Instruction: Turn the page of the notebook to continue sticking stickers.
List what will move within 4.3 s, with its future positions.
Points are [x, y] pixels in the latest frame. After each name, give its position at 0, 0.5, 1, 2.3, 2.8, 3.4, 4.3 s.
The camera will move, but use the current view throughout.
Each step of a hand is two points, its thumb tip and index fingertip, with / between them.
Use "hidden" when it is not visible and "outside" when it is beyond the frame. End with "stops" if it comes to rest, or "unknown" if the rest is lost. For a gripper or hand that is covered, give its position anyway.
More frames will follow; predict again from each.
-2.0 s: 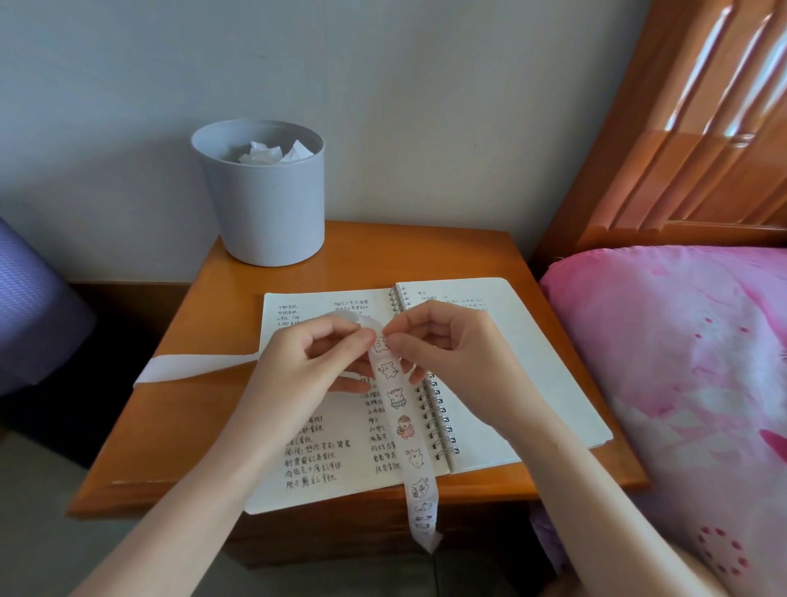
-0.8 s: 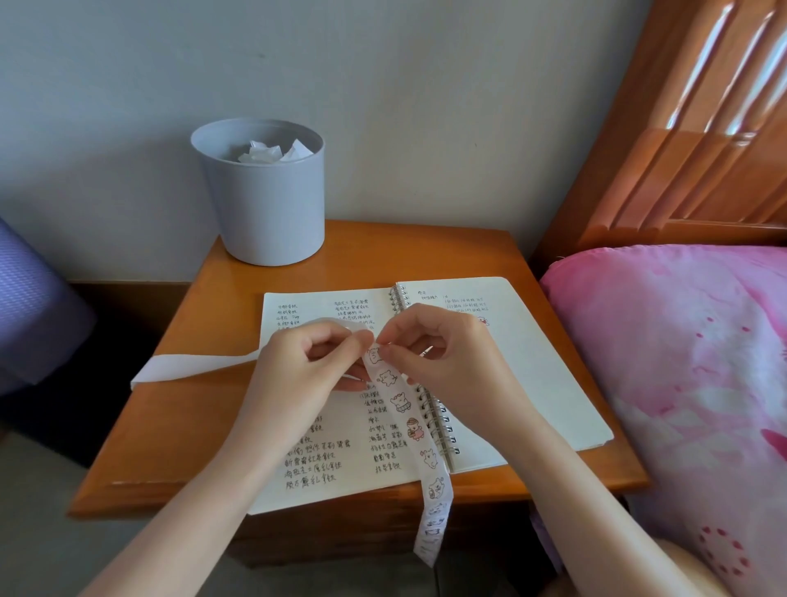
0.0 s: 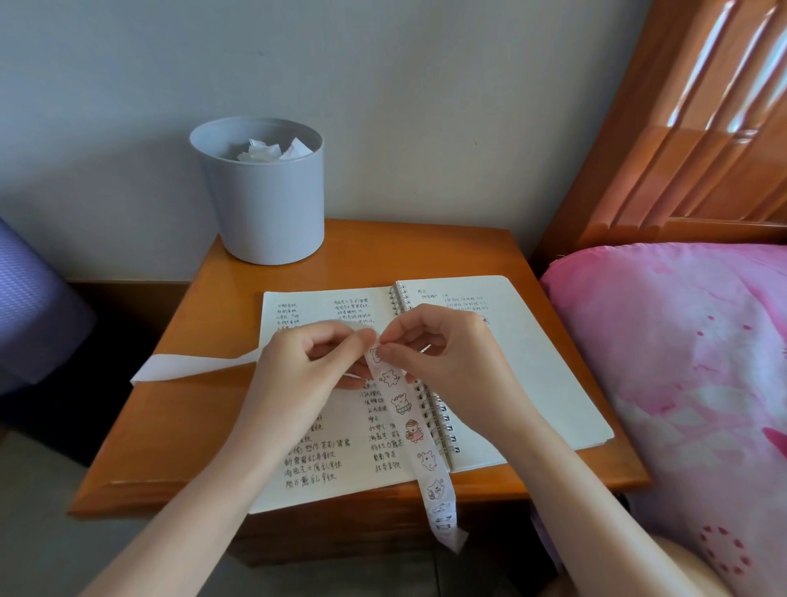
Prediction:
long white sticker strip: [395, 389] [394, 388] [387, 370] [388, 371] [387, 372] [383, 359] [375, 355]
pale cartoon sticker: [375, 354] [377, 350] [508, 303] [500, 317] stops
white animal sticker: [389, 375] [389, 374] [392, 384] [393, 387] [394, 387] [389, 374] [370, 342]
squarish bear sticker: [402, 404] [399, 402] [404, 412] [404, 414] [405, 415] [401, 401] [380, 365]
red cartoon sticker: [413, 431] [409, 431] [417, 440] [417, 442] [417, 442] [412, 430] [391, 392]
white cat sticker: [427, 460] [421, 460] [428, 470] [429, 473] [430, 472] [423, 461] [405, 420]
round cartoon animal sticker: [435, 490] [429, 490] [434, 499] [435, 500] [436, 501] [432, 490] [415, 449]
left hand: [376, 332]/[388, 340] [370, 329]/[383, 346] [376, 338]/[388, 355] [374, 340]/[389, 354] [376, 343]/[389, 357] [370, 329]/[384, 342] [369, 325]/[384, 335]
right hand: [378, 348]/[379, 342] [376, 339]/[381, 342] [515, 288]/[510, 292] [498, 309]/[498, 308] [513, 302]/[518, 291] [469, 287]/[469, 295] [381, 353]/[379, 344]

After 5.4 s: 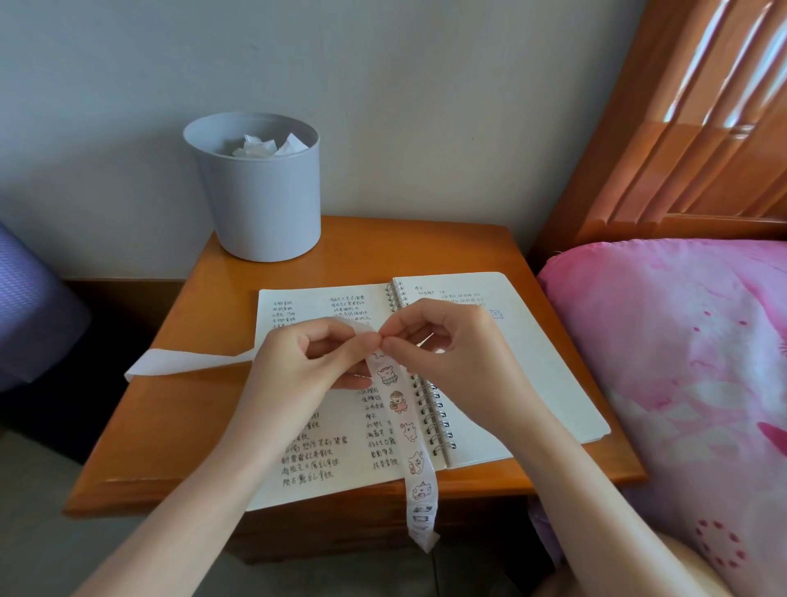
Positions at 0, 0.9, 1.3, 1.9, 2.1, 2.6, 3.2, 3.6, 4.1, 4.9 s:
white animal sticker: [378, 350] [377, 355] [408, 314] [517, 297] [515, 308] stops
squarish bear sticker: [387, 374] [389, 380] [385, 378] [390, 388] [389, 387] [390, 388] [389, 390] [389, 390] [383, 369] [370, 349]
red cartoon sticker: [397, 401] [400, 407] [393, 405] [397, 416] [398, 416] [399, 417] [398, 417] [397, 417] [395, 397] [381, 373]
white cat sticker: [408, 431] [413, 435] [404, 436] [407, 447] [407, 447] [408, 448] [408, 448] [408, 449] [404, 428] [392, 402]
round cartoon animal sticker: [414, 463] [422, 465] [412, 468] [414, 478] [413, 478] [414, 479] [415, 479] [414, 480] [412, 459] [401, 431]
crowned cartoon animal sticker: [422, 491] [432, 493] [414, 495] [416, 503] [416, 503] [418, 504] [417, 504] [418, 505] [417, 487] [410, 462]
left hand: [381, 338]/[383, 341] [370, 328]/[386, 339] [367, 325]/[382, 341] [371, 335]/[388, 351] [371, 336]/[388, 351] [371, 336]/[388, 351] [372, 338]/[387, 351] [371, 338]/[386, 354] [361, 319]/[380, 331] [366, 328]/[380, 338]
right hand: [382, 342]/[377, 335] [380, 348]/[380, 345] [412, 310]/[413, 312] [520, 290]/[517, 295] [519, 299]/[515, 302] [514, 301]/[514, 305] [514, 304]/[513, 310] [520, 302]/[536, 287] [412, 307]/[412, 320] [377, 349]/[378, 337]

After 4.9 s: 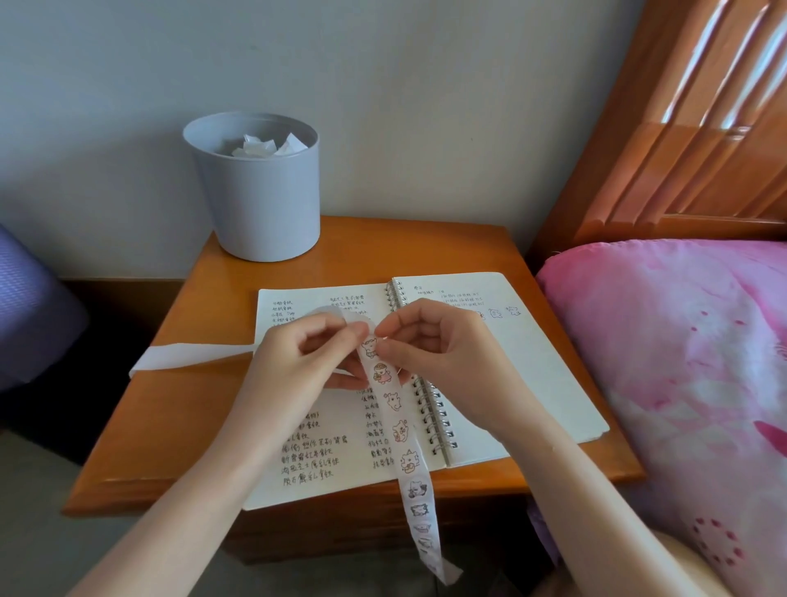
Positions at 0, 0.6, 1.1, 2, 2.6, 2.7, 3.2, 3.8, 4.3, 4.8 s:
long white sticker strip: [375, 359] [377, 363] [379, 370] [377, 368] [378, 369] [378, 370] [377, 367] [364, 343] [381, 365] [382, 372]
squarish bear sticker: [370, 348] [371, 350] [374, 359] [433, 333] stops
red cartoon sticker: [381, 373] [383, 375] [385, 382] [384, 388] [384, 388] [384, 388] [383, 386] [368, 358] [377, 352] [377, 359]
white cat sticker: [392, 401] [395, 402] [396, 409] [394, 416] [394, 416] [394, 416] [395, 415] [378, 388] [387, 380] [387, 385]
round cartoon animal sticker: [401, 431] [405, 430] [406, 439] [401, 445] [401, 445] [402, 446] [401, 445] [384, 418] [396, 407] [394, 414]
crowned cartoon animal sticker: [409, 462] [417, 460] [417, 469] [410, 477] [409, 477] [410, 478] [409, 477] [392, 448] [406, 436] [403, 445]
left hand: [366, 327]/[380, 338] [365, 328]/[378, 349] [373, 335]/[384, 350] [370, 341]/[385, 359] [371, 341]/[386, 358] [371, 340]/[386, 357] [370, 341]/[385, 358] [355, 307]/[372, 326] [374, 332]/[385, 340] [375, 334]/[388, 343]
right hand: [377, 348]/[378, 337] [377, 348]/[376, 338] [373, 349]/[379, 348] [431, 323]/[431, 323] [427, 327]/[429, 329] [427, 328]/[430, 331] [444, 313]/[447, 305] [374, 361]/[380, 345] [380, 351]/[380, 343] [377, 349]/[385, 351]

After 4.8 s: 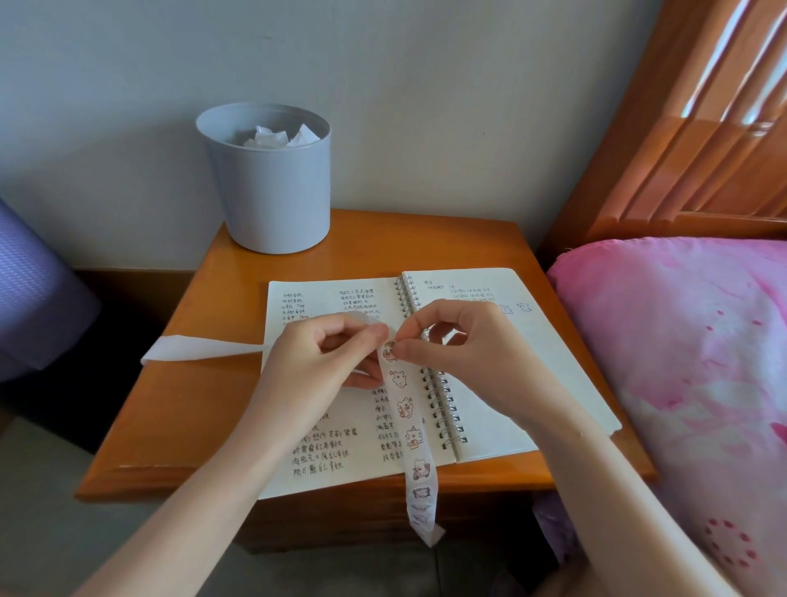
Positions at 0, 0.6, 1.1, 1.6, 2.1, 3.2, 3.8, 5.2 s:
red cartoon sticker: [389, 352] [460, 314] [459, 327] stops
white cat sticker: [398, 378] [397, 381] [397, 382] [397, 383] [398, 383] [398, 351] [397, 355] [480, 327]
round cartoon animal sticker: [405, 407] [405, 408] [405, 411] [404, 410] [405, 411] [406, 375] stops
crowned cartoon animal sticker: [413, 438] [413, 437] [413, 440] [413, 440] [414, 441] [418, 404] [420, 404] [414, 407]
left hand: [386, 327]/[400, 337] [382, 333]/[395, 346] [382, 335]/[395, 348] [381, 334]/[396, 347] [381, 335]/[394, 350] [392, 334]/[402, 344] [394, 337]/[402, 346] [389, 340]/[399, 353]
right hand: [389, 342]/[396, 345] [462, 300]/[461, 308] [454, 317]/[459, 321] [449, 320]/[457, 323] [457, 315]/[468, 307] [400, 338]/[398, 336] [394, 348]/[397, 343] [477, 315]/[477, 318]

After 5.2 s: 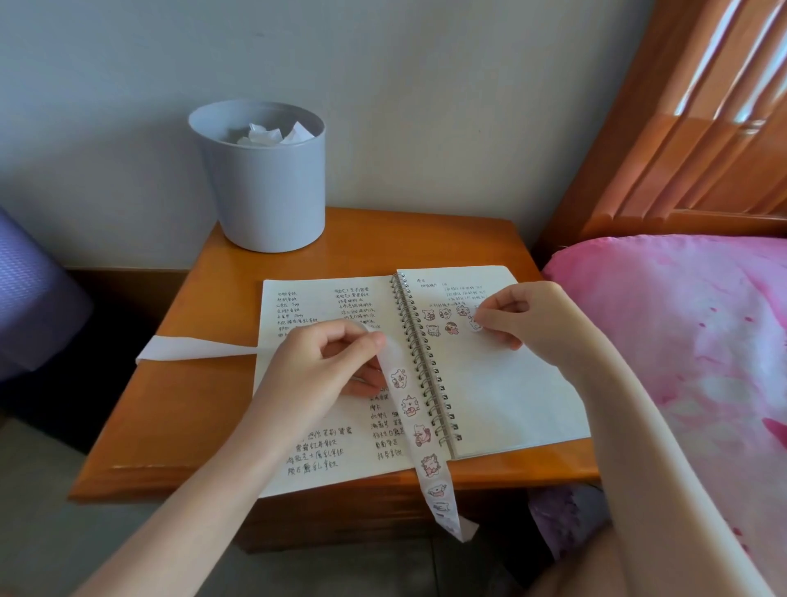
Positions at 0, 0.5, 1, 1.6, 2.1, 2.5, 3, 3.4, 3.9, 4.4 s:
round cartoon animal sticker: [398, 378] [399, 379] [400, 379] [395, 362] [393, 341] [395, 347] [394, 352] [469, 297] [490, 318] [489, 321]
crowned cartoon animal sticker: [409, 405] [409, 406] [410, 406] [406, 390] [405, 366] [405, 370] [404, 376] stops
left hand: [384, 338]/[394, 351] [385, 339]/[396, 351] [385, 340]/[395, 352] [379, 322]/[389, 331] [382, 315]/[397, 331] [389, 333]/[400, 336] [387, 332]/[401, 336] [386, 336]/[399, 343] stops
right hand: [473, 313]/[472, 316] [468, 315]/[469, 315] [463, 318]/[470, 315] [424, 302]/[425, 310] [397, 340]/[400, 332] [397, 341]/[399, 335] [396, 347]/[399, 343] [466, 293]/[469, 295] [489, 307]/[488, 313] [486, 311]/[488, 316]

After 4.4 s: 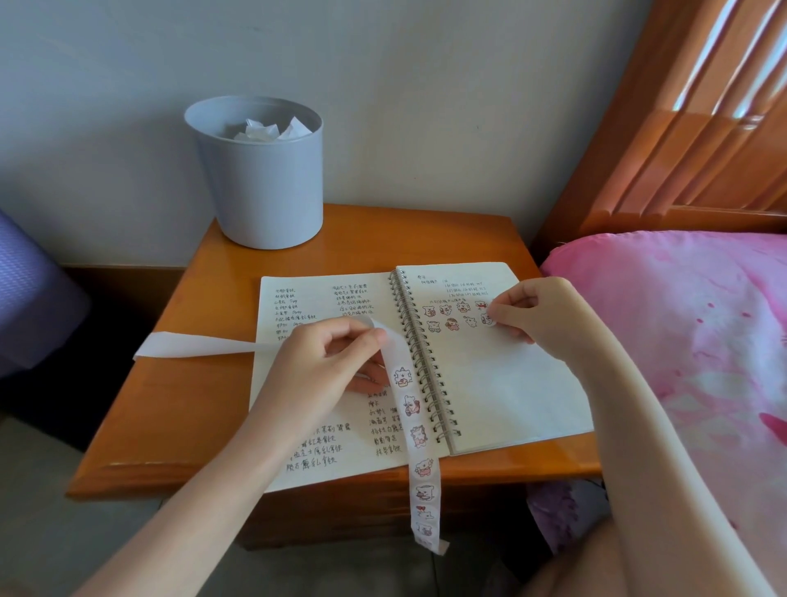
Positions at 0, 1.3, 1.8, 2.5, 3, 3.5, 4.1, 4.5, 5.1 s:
long white sticker strip: [397, 357] [398, 358] [398, 358] [383, 335] [402, 358] [410, 351] [401, 357] stops
crowned cartoon animal sticker: [402, 377] [404, 378] [404, 377] [389, 346] [396, 346] [405, 338] [505, 307] [505, 317] [503, 316]
left hand: [386, 334]/[399, 343] [387, 337]/[400, 345] [388, 334]/[401, 344] [367, 305]/[380, 316] [388, 329]/[399, 336] [389, 330]/[399, 338] [387, 337]/[400, 349] stops
right hand: [484, 307]/[486, 312] [455, 302]/[496, 293] [487, 314]/[500, 299] [394, 346]/[396, 336] [399, 344]/[400, 336] [406, 326]/[411, 330] [505, 296]/[506, 300] [503, 305]/[504, 310] [499, 308]/[502, 308]

